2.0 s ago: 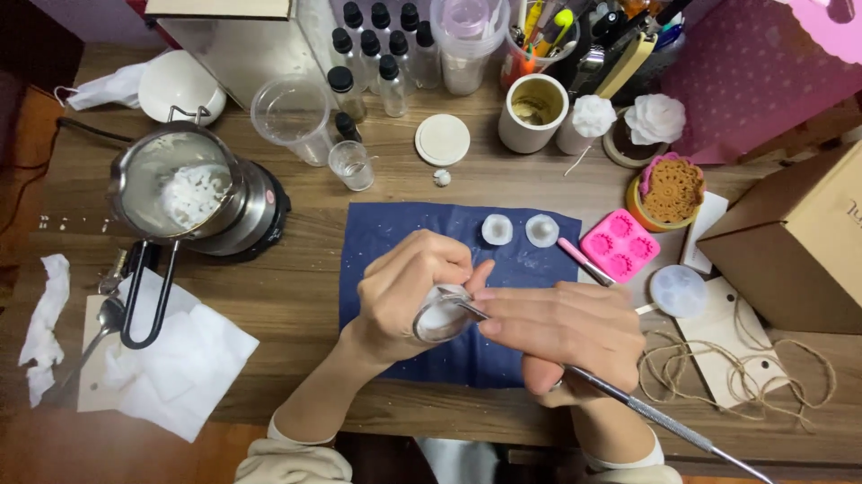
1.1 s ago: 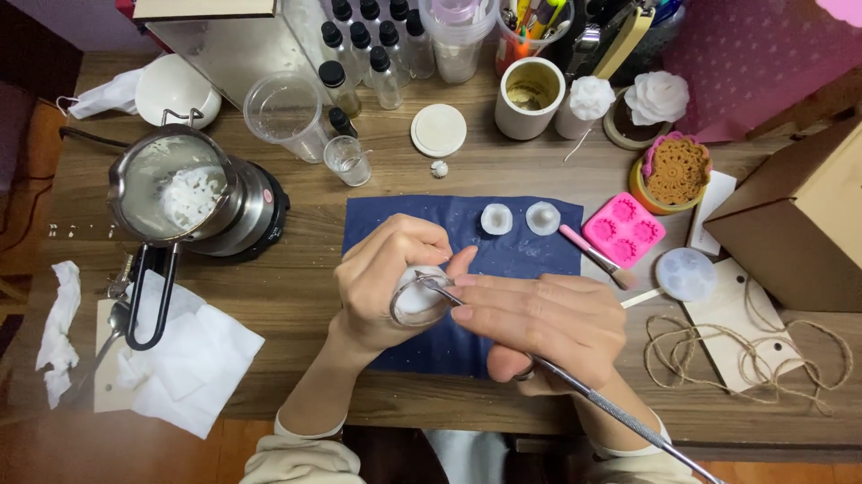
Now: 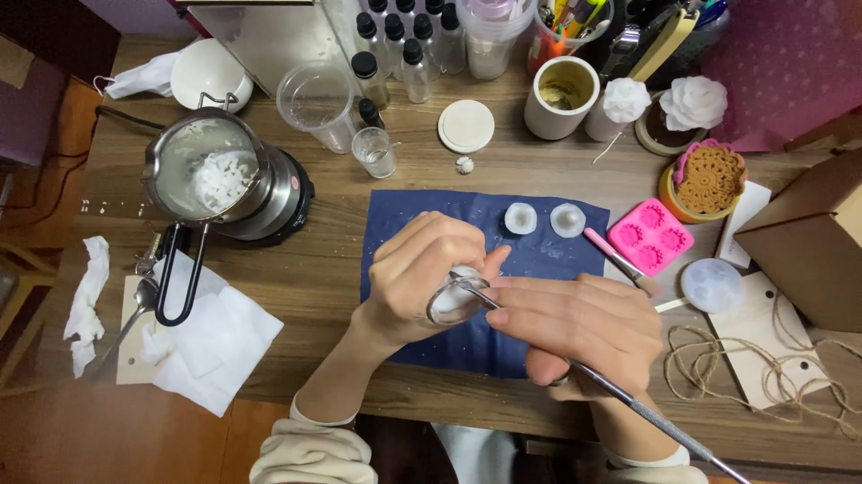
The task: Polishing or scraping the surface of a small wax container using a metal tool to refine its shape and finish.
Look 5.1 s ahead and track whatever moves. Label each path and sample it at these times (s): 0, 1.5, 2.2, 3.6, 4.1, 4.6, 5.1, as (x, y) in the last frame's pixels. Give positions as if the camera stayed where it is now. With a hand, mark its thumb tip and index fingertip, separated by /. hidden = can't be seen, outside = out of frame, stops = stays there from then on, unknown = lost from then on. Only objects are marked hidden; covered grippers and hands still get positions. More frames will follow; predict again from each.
metal carving tool: (599, 380) (593, 391) (589, 390) (607, 389) (629, 391) (601, 395) (617, 394)
right hand: (529, 362)/(488, 318) (529, 375)/(490, 327) (526, 374)/(491, 327) (533, 366)/(494, 321) (558, 365)/(509, 315) (539, 372)/(495, 325) (566, 383)/(514, 328)

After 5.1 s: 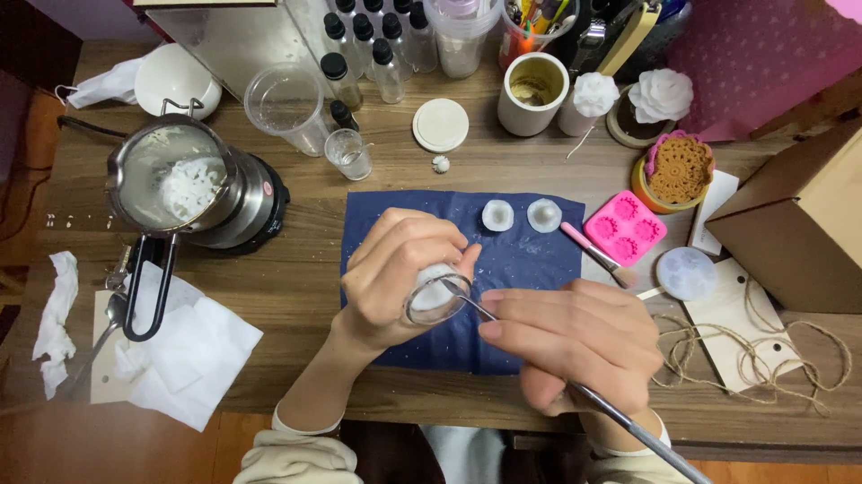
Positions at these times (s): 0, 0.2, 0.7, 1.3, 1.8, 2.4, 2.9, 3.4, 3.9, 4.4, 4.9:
small clear glass with white wax: (436, 296) (438, 299) (424, 269) (402, 202) (374, 173) (358, 199) (366, 203) (362, 222) (362, 237) (366, 238) (371, 227)
metal carving tool: (582, 389) (564, 381) (581, 378) (539, 288) (510, 263) (451, 290) (453, 287) (423, 308) (425, 313) (434, 305) (441, 307)
left hand: (477, 246)/(456, 256) (478, 252)/(462, 261) (489, 252)/(442, 235) (381, 162)/(409, 168) (326, 169)/(354, 118) (288, 164)/(356, 133) (320, 165)/(373, 132) (303, 200)/(343, 143) (303, 214)/(360, 172) (299, 216)/(365, 192) (312, 212)/(375, 166)
right hand: (531, 380)/(482, 327) (511, 372)/(467, 322) (520, 363)/(477, 308) (533, 237)/(495, 227) (491, 254)/(512, 219) (418, 277)/(403, 261) (425, 272)/(412, 255) (401, 292)/(383, 270) (397, 301)/(381, 281) (402, 293)/(389, 276) (414, 290)/(404, 278)

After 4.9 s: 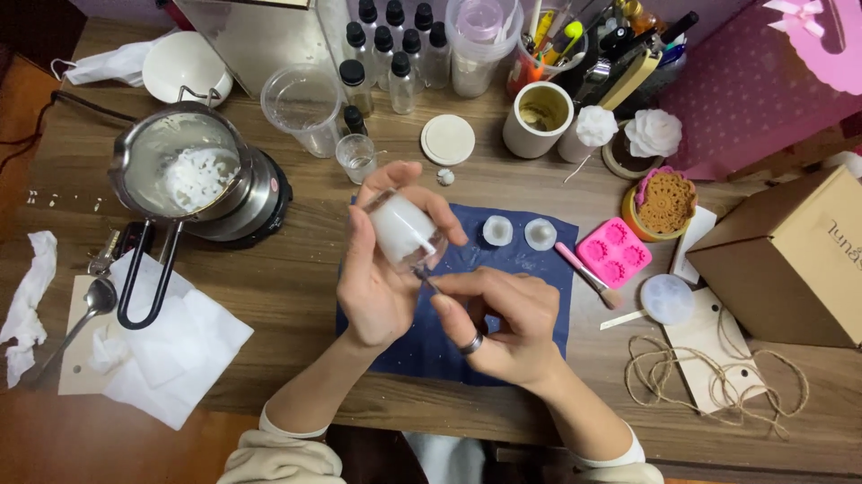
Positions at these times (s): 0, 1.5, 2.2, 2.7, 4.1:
small clear glass with white wax: (405, 231) (425, 247) (424, 248) (423, 245) (436, 250)
left hand: (354, 212)/(413, 174) (383, 228)/(435, 203) (387, 233)/(437, 217) (381, 223)/(434, 211) (401, 244)/(466, 208)
right hand: (439, 295)/(431, 283) (450, 294)/(442, 284) (449, 293)/(441, 283) (446, 289)/(441, 282) (449, 302)/(449, 295)

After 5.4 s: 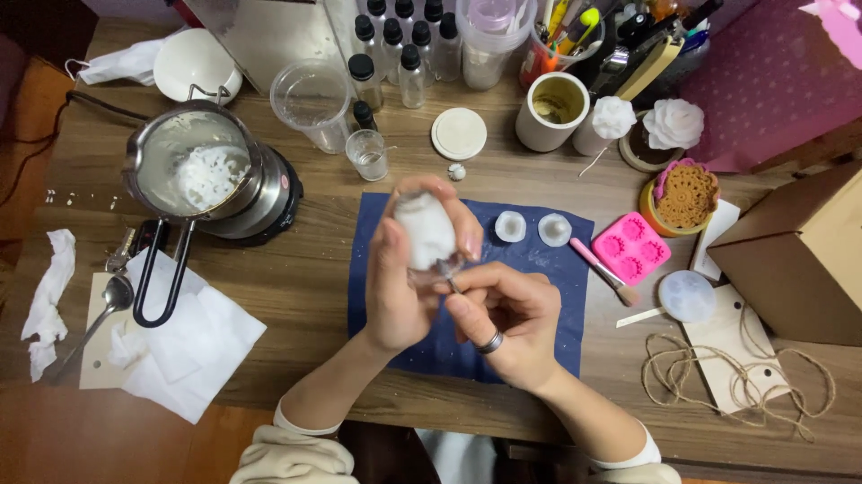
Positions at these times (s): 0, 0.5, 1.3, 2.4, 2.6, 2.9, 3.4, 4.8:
small clear glass with white wax: (428, 235) (434, 240) (448, 241) (434, 230) (433, 230) (391, 198) (467, 222) (515, 237)
metal carving tool: (474, 312) (469, 320) (472, 317) (467, 301) (464, 299) (470, 301) (540, 251) (597, 274)
left hand: (383, 222)/(451, 192) (400, 237)/(457, 188) (422, 234)/(479, 198) (395, 212)/(453, 185) (390, 209)/(448, 182) (341, 187)/(401, 155) (442, 220)/(465, 183) (403, 209)/(419, 167)
right hand: (448, 298)/(446, 291) (444, 304)/(442, 290) (448, 296)/(455, 292) (444, 281)/(443, 279) (444, 284)/(441, 283) (434, 284)/(446, 298) (462, 256)/(521, 187) (494, 265)/(564, 217)

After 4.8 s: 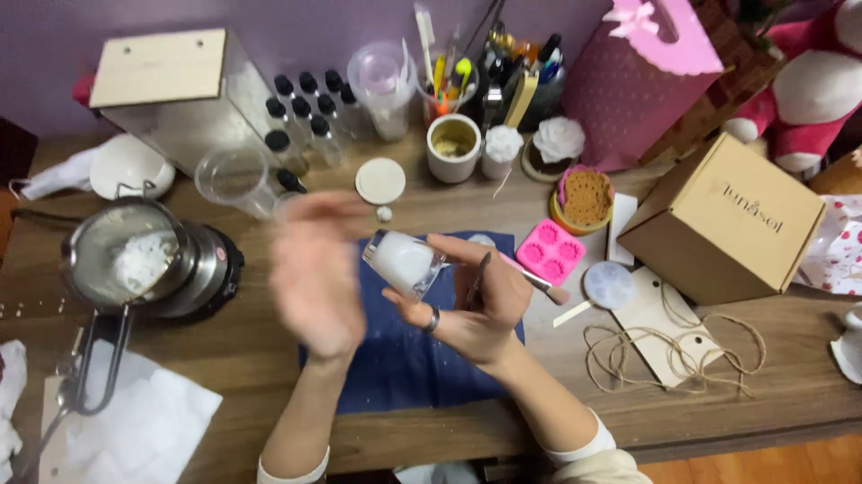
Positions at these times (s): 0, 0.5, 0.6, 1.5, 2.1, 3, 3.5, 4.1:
small clear glass with white wax: (403, 262) (314, 230) (320, 242) (336, 270) (329, 289) (315, 273) (329, 288) (318, 286)
metal carving tool: (478, 280) (410, 287) (390, 306) (381, 329) (381, 350) (371, 351) (376, 364) (382, 353)
left hand: (295, 257)/(305, 220) (269, 219)/(322, 201) (267, 223)/(327, 207) (287, 240)/(367, 251) (283, 272)/(360, 273) (267, 258)/(348, 229) (290, 286)/(357, 255) (282, 288)/(341, 254)
right hand: (392, 290)/(439, 238) (390, 279)/(392, 307) (370, 291)/(384, 331) (362, 317)/(357, 348) (362, 344)/(366, 380) (355, 348)/(366, 387) (358, 361)/(366, 400) (361, 347)/(366, 382)

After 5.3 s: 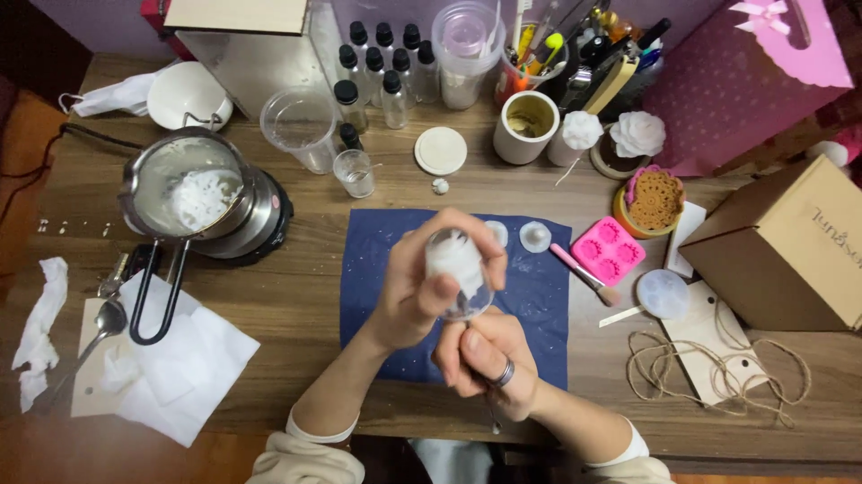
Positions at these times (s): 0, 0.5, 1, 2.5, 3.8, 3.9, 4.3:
small clear glass with white wax: (457, 270) (444, 271) (439, 259) (439, 241) (447, 246) (447, 245) (448, 232)
metal carving tool: (477, 352) (475, 337) (477, 319) (474, 309) (471, 326) (471, 324) (479, 299)
left hand: (452, 278)/(491, 257) (416, 284)/(469, 252) (411, 244)/(463, 236) (428, 227)/(459, 221) (434, 234)/(477, 223) (438, 232)/(475, 221) (436, 219)/(471, 204)
right hand: (468, 339)/(451, 377) (460, 329)/(439, 359) (459, 310)/(443, 339) (452, 297)/(439, 330) (463, 315)/(444, 345) (460, 312)/(441, 340) (459, 291)/(446, 314)

